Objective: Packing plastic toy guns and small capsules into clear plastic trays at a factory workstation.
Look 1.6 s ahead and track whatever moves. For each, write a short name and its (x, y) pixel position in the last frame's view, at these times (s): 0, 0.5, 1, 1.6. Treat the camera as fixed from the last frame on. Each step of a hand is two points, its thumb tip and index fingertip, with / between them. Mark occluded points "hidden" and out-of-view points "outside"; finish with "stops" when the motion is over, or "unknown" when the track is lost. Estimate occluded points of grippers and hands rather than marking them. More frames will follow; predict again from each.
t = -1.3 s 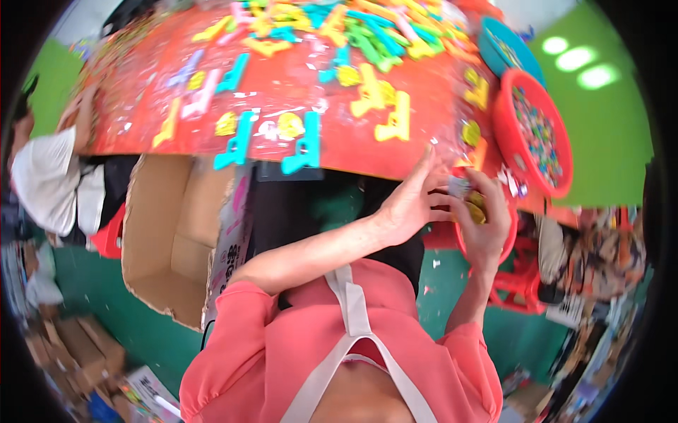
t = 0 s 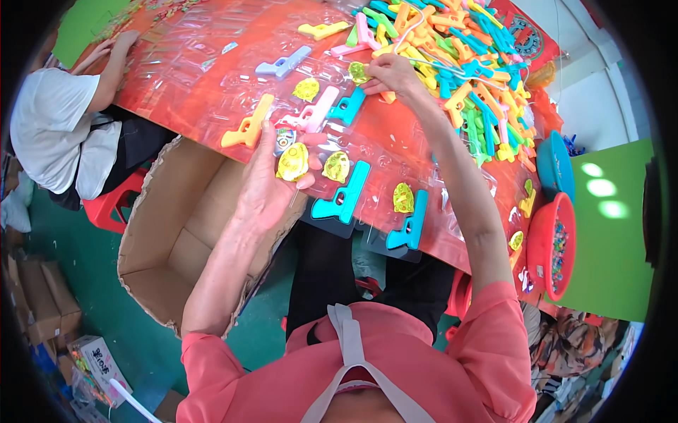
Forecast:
translucent yellow capsule: (359, 72) (342, 83) stops
translucent yellow capsule: (292, 162) (289, 145) (267, 105) (255, 85)
yellow capsule with silvery patterned face: (285, 140) (290, 114) (304, 50) (292, 36)
left hand: (263, 121)/(303, 125) (265, 105)/(297, 112) (275, 78)/(270, 64) (266, 64)/(270, 64)
right hand: (363, 68)/(364, 69) (352, 55)/(358, 62) (311, 42)/(305, 35) (293, 44)/(287, 28)

